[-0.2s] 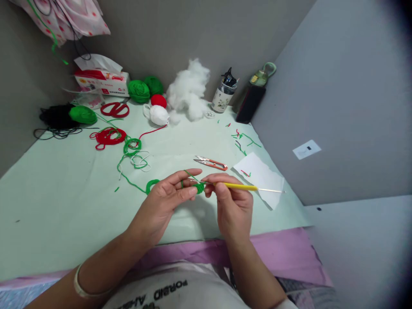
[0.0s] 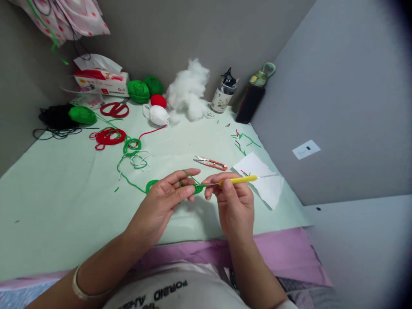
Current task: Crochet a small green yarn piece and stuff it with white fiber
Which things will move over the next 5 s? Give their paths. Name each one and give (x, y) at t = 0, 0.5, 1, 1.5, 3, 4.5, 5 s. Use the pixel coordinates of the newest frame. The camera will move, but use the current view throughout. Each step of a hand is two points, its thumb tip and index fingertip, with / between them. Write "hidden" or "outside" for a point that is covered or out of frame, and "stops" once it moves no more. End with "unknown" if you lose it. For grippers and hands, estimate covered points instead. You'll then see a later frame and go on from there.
yellow-handled crochet hook: (238, 180) (253, 208) (232, 219) (214, 226) (236, 188) (212, 228) (223, 213)
loose green yarn coil: (154, 187) (154, 187) (156, 189) (156, 190) hidden (186, 205) (181, 208)
right hand: (224, 179)/(213, 182) (222, 197)/(212, 193) (209, 197)/(199, 191) (203, 197)/(192, 189) (216, 183)/(206, 183) (202, 198)/(192, 192) (202, 194)/(193, 187)

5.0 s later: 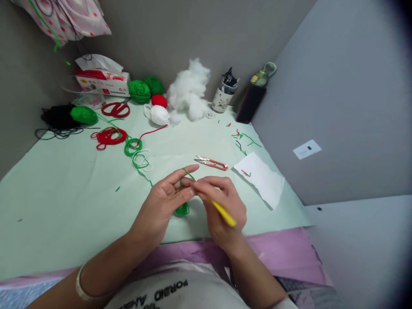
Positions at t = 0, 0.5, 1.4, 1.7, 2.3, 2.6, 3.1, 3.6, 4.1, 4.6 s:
yellow-handled crochet hook: (223, 213) (237, 185) (254, 198) (252, 213) (227, 230) (250, 200) (240, 208) (238, 180) (215, 234) (240, 196)
loose green yarn coil: (182, 208) (181, 210) (176, 210) (177, 209) (174, 203) (177, 209) (179, 212) (178, 212) (175, 201) (179, 211)
right hand: (202, 194)/(194, 188) (215, 182)/(206, 181) (231, 192)/(218, 190) (219, 200)/(208, 196) (205, 203)/(195, 195) (222, 191)/(210, 188) (214, 194)/(204, 189) (223, 181)/(212, 184) (201, 203)/(189, 197) (210, 191)/(201, 187)

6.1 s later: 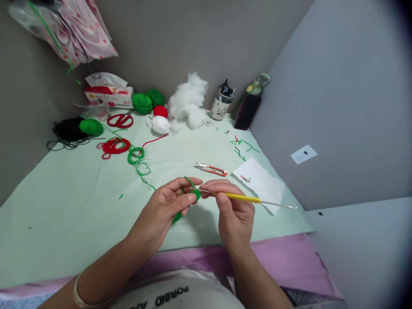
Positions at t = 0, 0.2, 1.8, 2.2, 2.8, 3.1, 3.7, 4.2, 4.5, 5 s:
yellow-handled crochet hook: (241, 197) (242, 195) (218, 186) (204, 192) (189, 170) (214, 188) (232, 195) (226, 224) (234, 225) (238, 189)
small green crochet piece: (196, 194) (199, 193) (182, 186) (169, 189) (153, 172) (172, 186) (190, 194) (191, 193) (197, 198) (194, 197)
loose green yarn coil: (176, 216) (180, 216) hidden hidden (150, 200) (165, 214) hidden hidden hidden hidden
left hand: (200, 192)/(202, 183) (205, 191)/(205, 175) (182, 176)/(180, 181) (169, 178)/(167, 184) (152, 162)/(150, 165) (171, 175)/(166, 174) (193, 191)/(194, 174) (195, 191)/(188, 166) (201, 197)/(195, 166) (197, 191)/(191, 164)

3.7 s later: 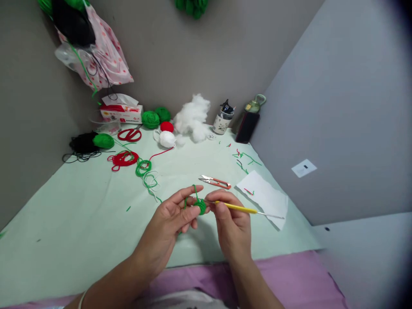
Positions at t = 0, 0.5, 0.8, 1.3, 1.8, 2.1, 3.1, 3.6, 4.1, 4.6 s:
yellow-handled crochet hook: (239, 209) (236, 237) (243, 237) (245, 202) (221, 256) (246, 212) (246, 202) (246, 233) (228, 245) (240, 210)
left hand: (204, 204)/(203, 188) (205, 204)/(198, 180) (210, 209)/(203, 179) (206, 204)/(199, 177) (209, 208)/(200, 182) (207, 203)/(205, 184) (206, 205)/(207, 188) (205, 202)/(208, 189) (206, 203)/(207, 189) (209, 205)/(208, 187)
right hand: (217, 202)/(210, 200) (212, 213)/(205, 205) (217, 214)/(211, 208) (231, 200)/(219, 205) (209, 221)/(200, 211) (224, 206)/(214, 206) (231, 200)/(219, 206) (220, 214)/(209, 208) (213, 215)/(206, 206) (218, 205)/(212, 204)

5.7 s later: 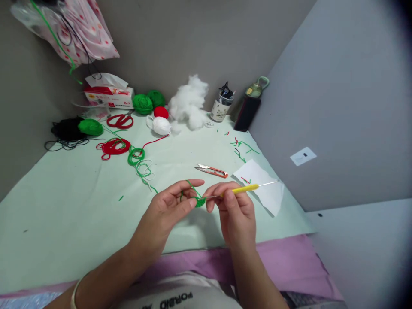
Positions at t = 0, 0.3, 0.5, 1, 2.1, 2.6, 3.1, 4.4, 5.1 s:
yellow-handled crochet hook: (241, 190) (241, 225) (231, 231) (216, 232) (218, 239) (243, 204) (238, 198) (215, 238) (219, 186)
small green crochet piece: (200, 202) (197, 199) (199, 202) hidden (191, 198) (201, 199) (200, 199) hidden (197, 200)
loose green yarn coil: hidden (176, 208) hidden hidden hidden hidden (175, 223) hidden (178, 210)
left hand: (199, 196)/(202, 182) (202, 200)/(200, 181) (201, 194)/(201, 177) (201, 192)/(200, 175) (198, 196)/(196, 173) (204, 196)/(203, 174) (202, 196)/(202, 177) stops
right hand: (227, 189)/(214, 197) (212, 210)/(201, 204) (210, 207)/(200, 199) (204, 202)/(195, 193) (202, 208)/(192, 201) (210, 198)/(201, 194) (217, 190)/(208, 190) (206, 205)/(195, 200) (215, 182)/(207, 187)

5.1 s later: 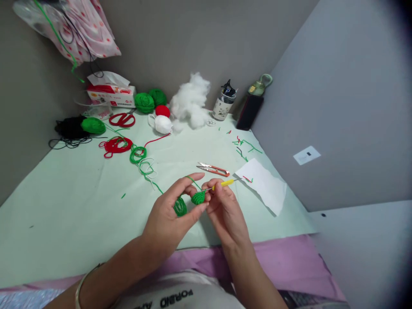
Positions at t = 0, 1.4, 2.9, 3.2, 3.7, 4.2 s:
yellow-handled crochet hook: (221, 185) (222, 184) (250, 203) (245, 225) (243, 199) (237, 188)
loose green yarn coil: (180, 208) (186, 218) (178, 206) (175, 206) (189, 217) (185, 213)
left hand: (205, 201)/(203, 178) (197, 188)/(206, 182) (201, 197)/(200, 176) (201, 199)/(201, 179) (205, 195)/(206, 177) (203, 190)/(206, 177)
right hand: (217, 181)/(208, 186) (217, 179)/(208, 181) (225, 197)/(213, 198) (209, 208)/(200, 204) (222, 191)/(213, 192) (221, 184)/(212, 186)

